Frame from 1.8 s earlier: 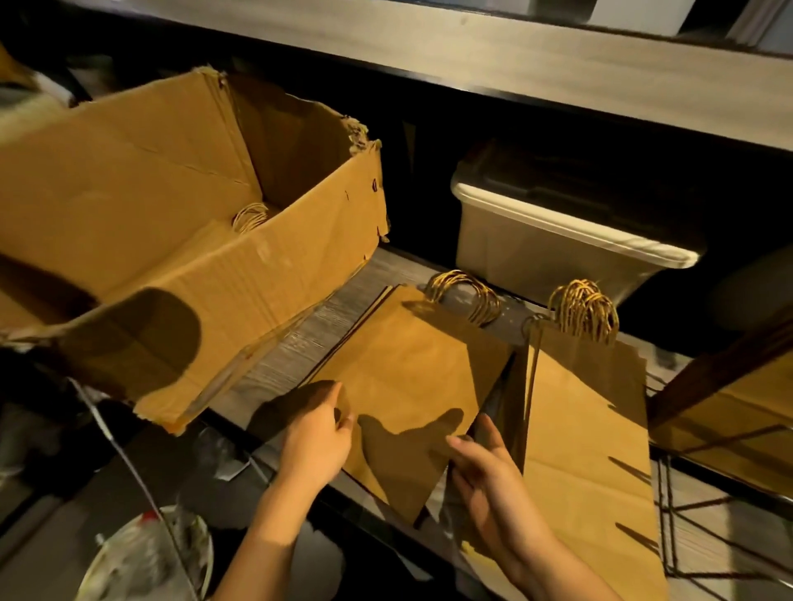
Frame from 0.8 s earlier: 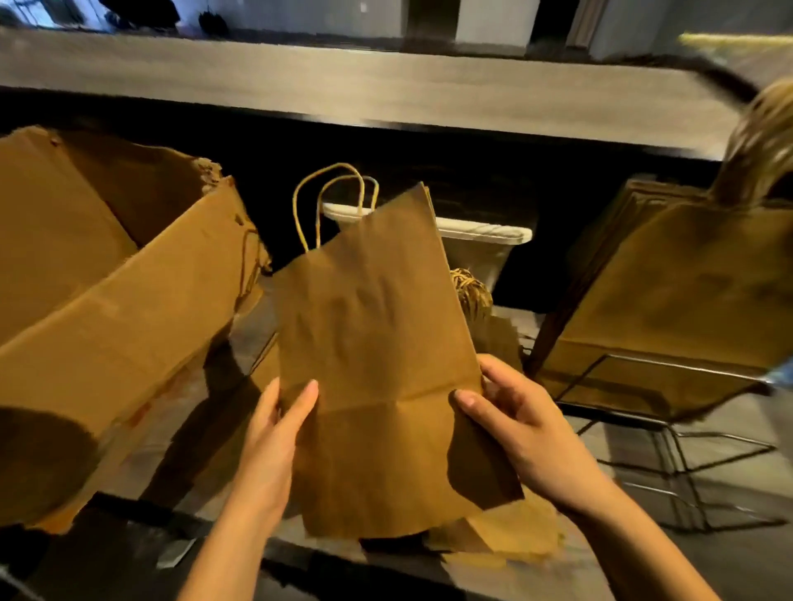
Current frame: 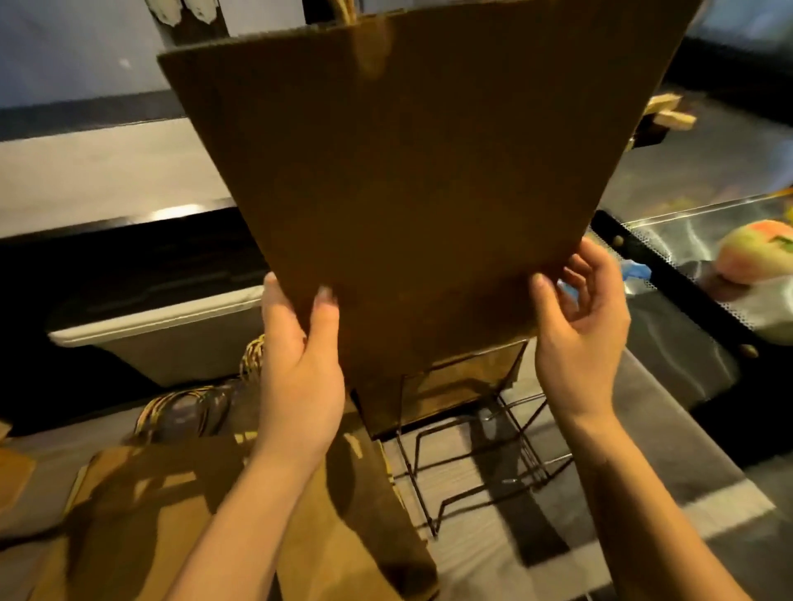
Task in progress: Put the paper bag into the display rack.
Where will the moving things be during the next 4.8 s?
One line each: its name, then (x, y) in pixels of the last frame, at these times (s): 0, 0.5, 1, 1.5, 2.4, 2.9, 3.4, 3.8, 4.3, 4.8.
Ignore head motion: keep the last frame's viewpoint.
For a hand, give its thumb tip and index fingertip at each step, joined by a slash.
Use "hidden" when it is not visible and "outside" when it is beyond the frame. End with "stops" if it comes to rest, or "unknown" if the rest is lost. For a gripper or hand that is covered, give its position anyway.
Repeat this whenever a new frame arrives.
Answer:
large brown paper bag: (428, 192) (439, 302) (443, 322) (443, 322) (443, 322) (443, 322) (443, 322) (443, 322) (443, 322) hidden
large brown paper bag: (143, 520) (143, 520) (143, 520) (143, 520) (136, 572) (149, 556) (262, 388) (309, 285) (497, 170) (456, 308)
left hand: (322, 283)/(321, 245) (374, 332)/(331, 296) (378, 397)/(346, 359) (96, 595)/(86, 560) outside outside (141, 487)/(103, 465) (195, 420)/(159, 373) (360, 281)/(330, 207) (391, 337)/(333, 281)
right hand: (536, 275)/(559, 235) (509, 322)/(547, 275) (465, 370)/(507, 303) outside/(180, 511) outside/(173, 563) outside/(176, 521) (416, 441)/(396, 376) (475, 374)/(510, 291) (543, 294)/(639, 215) (500, 318)/(547, 268)

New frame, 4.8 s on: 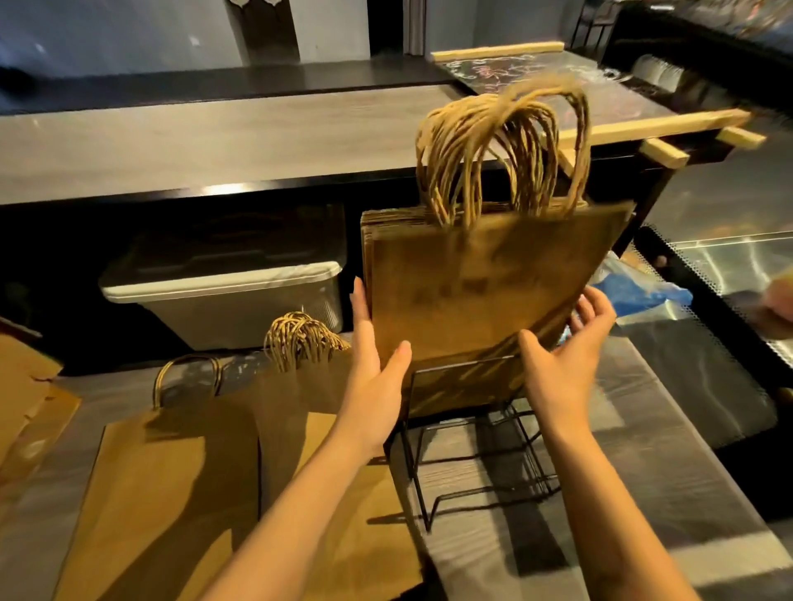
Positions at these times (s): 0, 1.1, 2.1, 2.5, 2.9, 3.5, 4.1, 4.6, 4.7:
large brown paper bag: (477, 310) (364, 406) (364, 406) (364, 406) (364, 406) (364, 406) (364, 406) (364, 406) hidden
large brown paper bag: (167, 502) (167, 502) (130, 543) (115, 581) (105, 578) (180, 373) (369, 208) (498, 251) (487, 279)
stack of large brown paper bags: (415, 218) (415, 218) (415, 218) (415, 218) (415, 218) (415, 218) (415, 218) (443, 222) (447, 222)
left hand: (409, 330)/(359, 269) (285, 408)/(277, 367) outside outside outside (92, 462)/(61, 434) (256, 301)/(258, 269) (400, 286)/(347, 232) (404, 313)/(355, 262)
right hand: (521, 326)/(578, 282) (339, 446)/(379, 361) outside/(221, 503) (163, 590)/(187, 527) outside/(117, 586) (332, 447)/(322, 364) (455, 326)/(531, 243) (518, 318)/(585, 277) (521, 329)/(579, 289)

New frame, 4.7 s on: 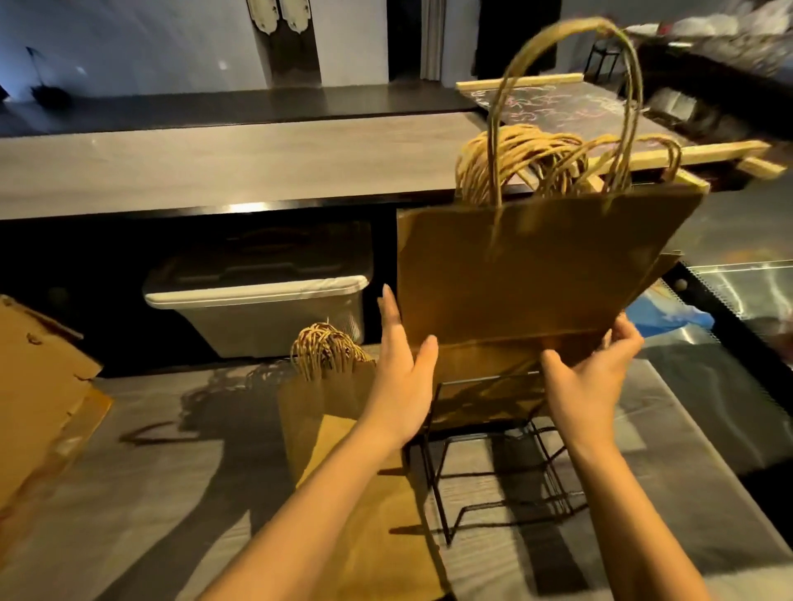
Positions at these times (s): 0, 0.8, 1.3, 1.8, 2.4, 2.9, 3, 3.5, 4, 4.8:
large brown paper bag: (514, 297) (510, 331) (550, 320) (519, 330) (512, 326) (526, 322) (525, 325) (518, 359) stops
stack of large brown paper bags: (423, 316) (497, 246) (547, 236) (512, 247) (516, 243) (536, 240) (535, 238) (508, 272) stops
left hand: (435, 327)/(388, 277) (436, 358)/(393, 319) unknown
right hand: (545, 346)/(603, 310) (540, 341)/(603, 292) (572, 342)/(640, 298) (539, 342)/(609, 291) (537, 335)/(581, 296) (588, 260)/(632, 215) (589, 262)/(613, 227) (511, 329)/(592, 282) (358, 482)/(395, 395) (367, 536)/(394, 457)

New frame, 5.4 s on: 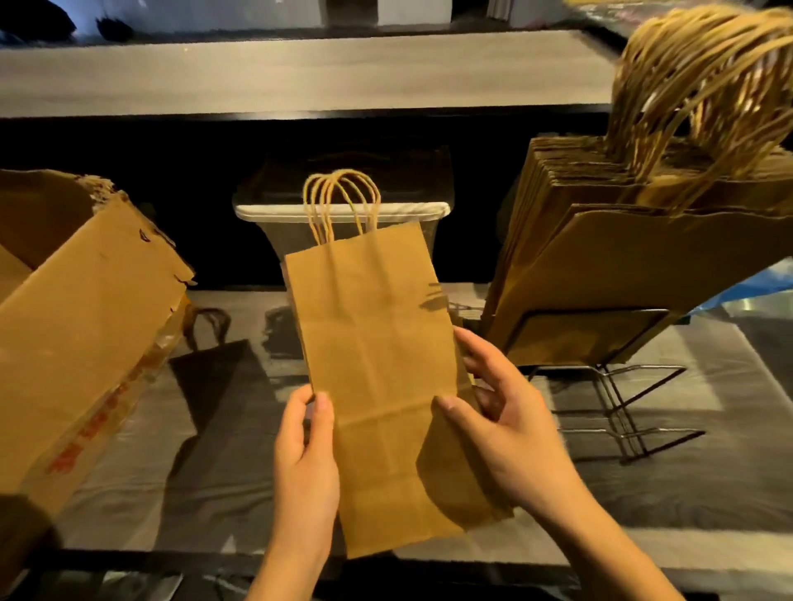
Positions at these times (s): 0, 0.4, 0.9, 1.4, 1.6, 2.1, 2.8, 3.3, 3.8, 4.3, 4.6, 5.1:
bunch of small brown paper bags: (387, 384) (489, 275) (666, 172) (632, 267) (637, 307) (631, 321) (624, 327) stops
bunch of small brown paper bags: hidden (424, 396) (424, 396) (424, 396) (424, 396) (424, 396) (424, 396) (427, 404) (427, 393) (476, 318) (645, 202) (724, 241)
left hand: (317, 384)/(332, 378) (424, 338)/(442, 313) (549, 222)/(584, 193) (542, 299)/(570, 300) (542, 310)/(563, 324) (539, 312)/(546, 302) (378, 404)/(354, 380) (378, 406)/(361, 381) (374, 387)/(389, 370) (385, 349)/(392, 336) (500, 294)/(509, 284) (605, 253)/(624, 210)
right hand: (440, 396)/(451, 330) (556, 350)/(591, 276) (659, 242)/(707, 191) (630, 314)/(685, 246) (634, 315)/(725, 248) (622, 320)/(700, 270) (434, 422)/(462, 356) (452, 438)/(464, 382) (457, 423)/(472, 357) (506, 377)/(518, 295) (613, 303)/(692, 219) (684, 293)/(789, 226)

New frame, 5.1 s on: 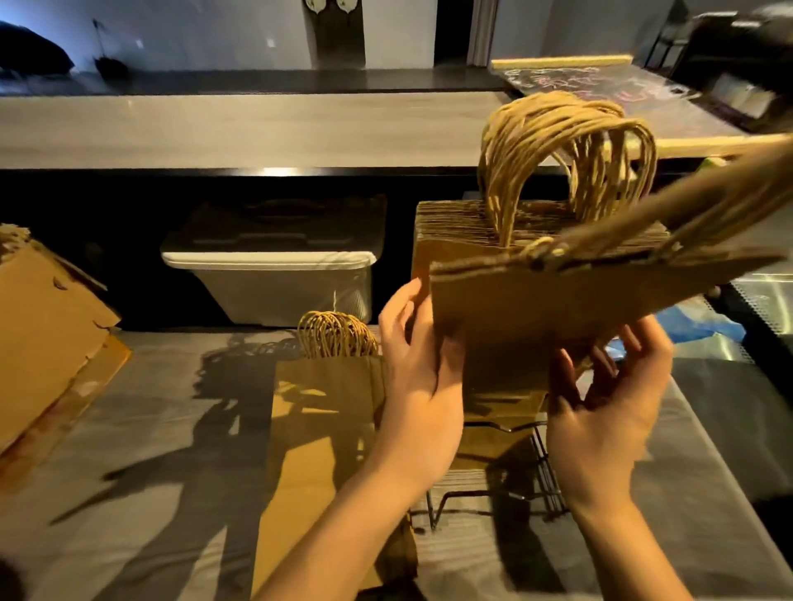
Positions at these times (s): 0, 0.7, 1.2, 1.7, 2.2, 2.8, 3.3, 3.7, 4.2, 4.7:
bunch of small brown paper bags: (533, 322) (511, 389) (463, 429) stops
bunch of small brown paper bags: (322, 465) (322, 465) (322, 465) (322, 465) (332, 471) (335, 462) (286, 445) (340, 355) (507, 274) (505, 390)
left hand: (460, 322)/(480, 279) (476, 371)/(443, 318) (345, 407)/(331, 368) (265, 484)/(262, 461) (292, 485)/(285, 457) (313, 486)/(305, 458) (275, 495)/(251, 472) (306, 416)/(298, 375) (463, 351)/(428, 285) (490, 419)/(439, 350)
right hand: (551, 356)/(627, 297) (495, 391)/(585, 332) (372, 465)/(415, 369) (343, 524)/(381, 433) (350, 527)/(379, 448) (354, 522)/(374, 445) (362, 481)/(361, 403) (411, 439)/(411, 389) (536, 342)/(573, 293) (503, 406)/(585, 345)

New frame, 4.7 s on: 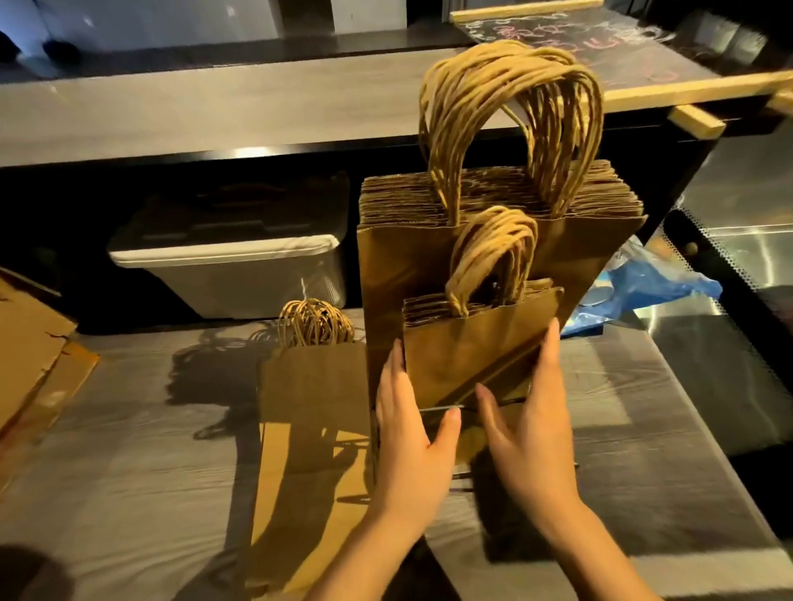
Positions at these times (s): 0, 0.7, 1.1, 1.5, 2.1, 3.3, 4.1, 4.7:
bunch of small brown paper bags: (473, 372) (481, 386) stops
small brown paper bag: (310, 459) (310, 459) (310, 459) (316, 479) (257, 394) (465, 373) (481, 395) (481, 395)
left hand: (460, 402)/(404, 335) (303, 509)/(271, 475) (313, 544)/(291, 502) (287, 571)/(279, 532) (239, 471)/(225, 436) (414, 394)/(406, 385) (381, 432)/(382, 412) (315, 508)/(261, 493)
right hand: (474, 387)/(553, 319) (350, 576)/(329, 497) (336, 596)/(356, 496) (359, 547)/(378, 474) (394, 499)/(367, 461) (521, 388)/(542, 349) (438, 451)/(442, 398) (352, 514)/(369, 460)

